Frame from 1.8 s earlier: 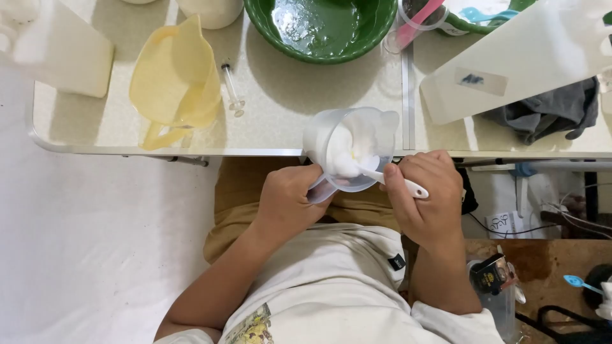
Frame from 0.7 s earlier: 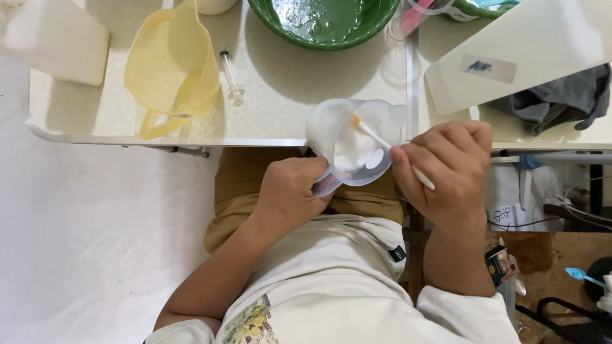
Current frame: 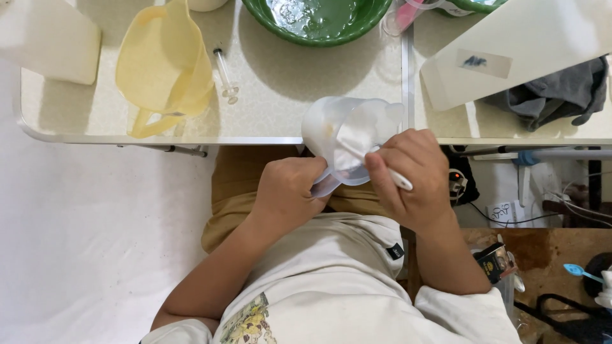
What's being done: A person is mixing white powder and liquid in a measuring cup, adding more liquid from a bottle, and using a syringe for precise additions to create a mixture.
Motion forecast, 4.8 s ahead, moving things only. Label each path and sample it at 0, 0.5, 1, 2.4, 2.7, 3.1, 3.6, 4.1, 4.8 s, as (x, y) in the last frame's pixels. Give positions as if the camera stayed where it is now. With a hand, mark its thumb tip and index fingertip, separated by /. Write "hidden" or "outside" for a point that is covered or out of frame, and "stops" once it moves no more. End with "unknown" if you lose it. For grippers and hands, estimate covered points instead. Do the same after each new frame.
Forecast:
white spatula: (365, 158) (373, 164) (384, 148) (389, 150) (387, 139) (384, 150) (384, 142) (380, 162) (390, 161)
right hand: (370, 152)/(370, 168) (378, 160)/(384, 168) (394, 143)/(397, 164) (407, 132)/(394, 166) (406, 124)/(397, 155) (399, 136)/(397, 168) (404, 129)/(386, 161) (383, 147)/(391, 173) (404, 136)/(401, 182)

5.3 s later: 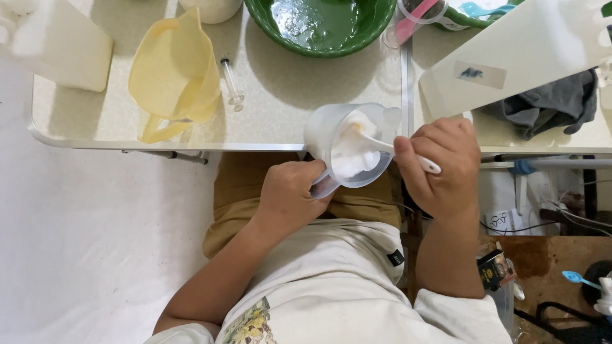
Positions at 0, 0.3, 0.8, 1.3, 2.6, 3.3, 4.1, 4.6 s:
white spatula: (385, 146) (389, 144) (380, 163) (386, 153) (366, 152) (381, 175) (389, 159) (436, 157)
left hand: (333, 176)/(313, 192) (333, 175)/(311, 194) (332, 177)/(311, 192) (325, 186)/(317, 186) (326, 182)/(315, 182) (324, 185)/(321, 173) (325, 174)/(307, 193) (328, 171)/(305, 190)
right hand: (401, 131)/(402, 162) (406, 128)/(410, 161) (392, 144)/(404, 177) (404, 139)/(393, 155) (369, 149)/(373, 158) (384, 173)/(393, 180) (421, 149)/(408, 175) (502, 161)/(470, 187)

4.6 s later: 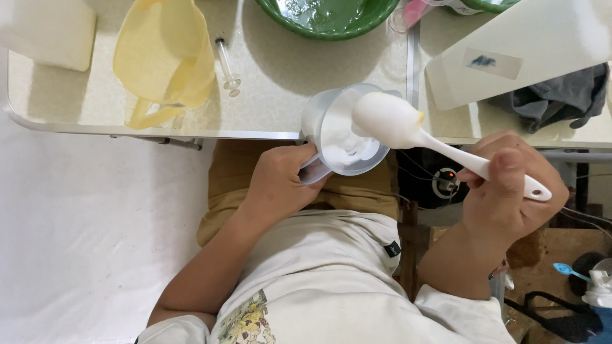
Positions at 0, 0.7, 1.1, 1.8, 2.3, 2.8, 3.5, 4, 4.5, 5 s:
white spatula: (442, 148) (379, 144) (377, 169) (370, 160) (386, 156) (381, 147) (384, 144) (393, 151) (384, 143) (405, 139)
right hand: (513, 154)/(476, 180) (388, 134)/(395, 156) (386, 153)/(391, 186) (381, 147)/(389, 175) (408, 145)/(391, 172) (398, 132)/(398, 167) (394, 130)/(401, 161) (426, 139)/(409, 178) (402, 129)/(405, 164) (448, 128)/(424, 160)

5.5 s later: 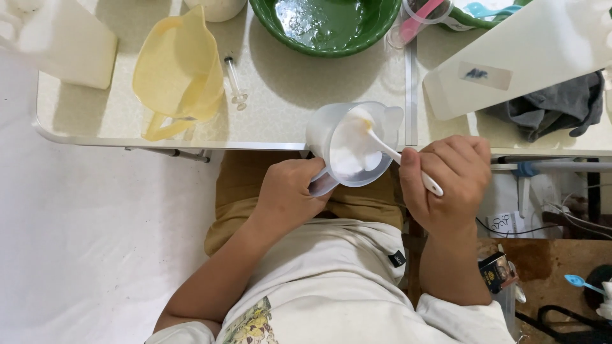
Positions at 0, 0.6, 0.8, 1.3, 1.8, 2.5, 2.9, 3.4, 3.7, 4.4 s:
white spatula: (393, 155) (371, 168) (386, 149) (386, 159) (390, 160) (413, 145) (468, 143) (469, 141) (455, 136) (392, 140)
left hand: (333, 175)/(313, 190) (333, 175)/(313, 189) (331, 175)/(314, 191) (330, 175)/(313, 189) (331, 173)/(313, 191) (334, 177)/(324, 172) (334, 179)/(327, 166) (335, 179)/(328, 169) (334, 179)/(327, 171) (331, 182)/(323, 180)
right hand: (409, 141)/(410, 175) (382, 155)/(386, 176) (403, 138)/(406, 169) (402, 141)/(403, 183) (405, 139)/(398, 181) (464, 138)/(449, 159) (548, 139)/(513, 171) (548, 142)/(506, 163) (517, 133)/(490, 157) (401, 123)/(407, 154)

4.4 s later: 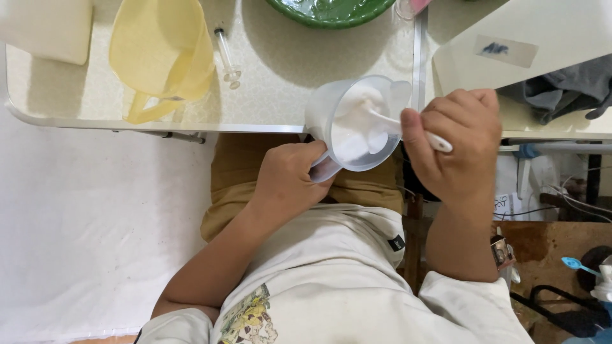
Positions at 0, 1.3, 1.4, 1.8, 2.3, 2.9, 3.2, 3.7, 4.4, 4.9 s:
white spatula: (394, 124) (382, 149) (390, 139) (394, 124) (417, 129) (391, 129) (387, 136) (374, 140) (396, 146) (392, 145)
left hand: (328, 170)/(320, 168) (326, 172)/(319, 168) (327, 171)/(318, 168) (327, 169)/(319, 167) (330, 168)/(324, 157) (326, 174)/(322, 167) (327, 174)/(323, 165) (330, 175)/(323, 172) (332, 168)/(330, 153) (334, 168)/(330, 156)
right hand: (405, 106)/(410, 140) (387, 135)/(397, 160) (400, 122)/(410, 151) (406, 110)/(418, 139) (468, 119)/(455, 125) (394, 116)/(408, 141) (389, 119)/(407, 146) (372, 134)/(386, 149) (594, 103)/(587, 96) (486, 51)/(598, 28)

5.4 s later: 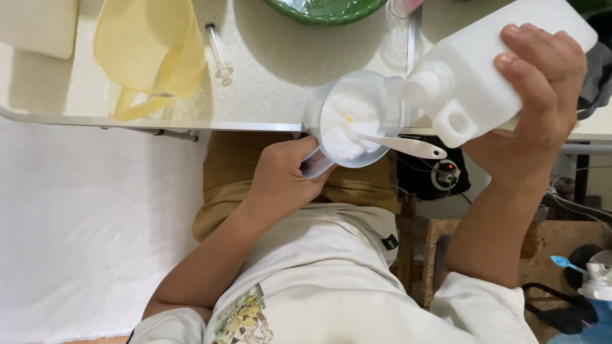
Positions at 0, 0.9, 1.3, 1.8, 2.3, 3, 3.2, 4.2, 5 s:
white spatula: (389, 142) (391, 142) (389, 149) (390, 154) (389, 154) (386, 150) (387, 146) (398, 118) (398, 120)
white plastic jerrycan with label: (502, 69) (509, 67) (507, 68) (522, 45) (533, 32) stops
right hand: (429, 85)/(494, 64) (441, 67)/(490, 65) (436, 72)/(483, 65) (471, 69)/(583, 22) (522, 33)/outside (377, 180)/(408, 164) (392, 137)/(401, 151) (417, 101)/(424, 132) (416, 101)/(424, 135)

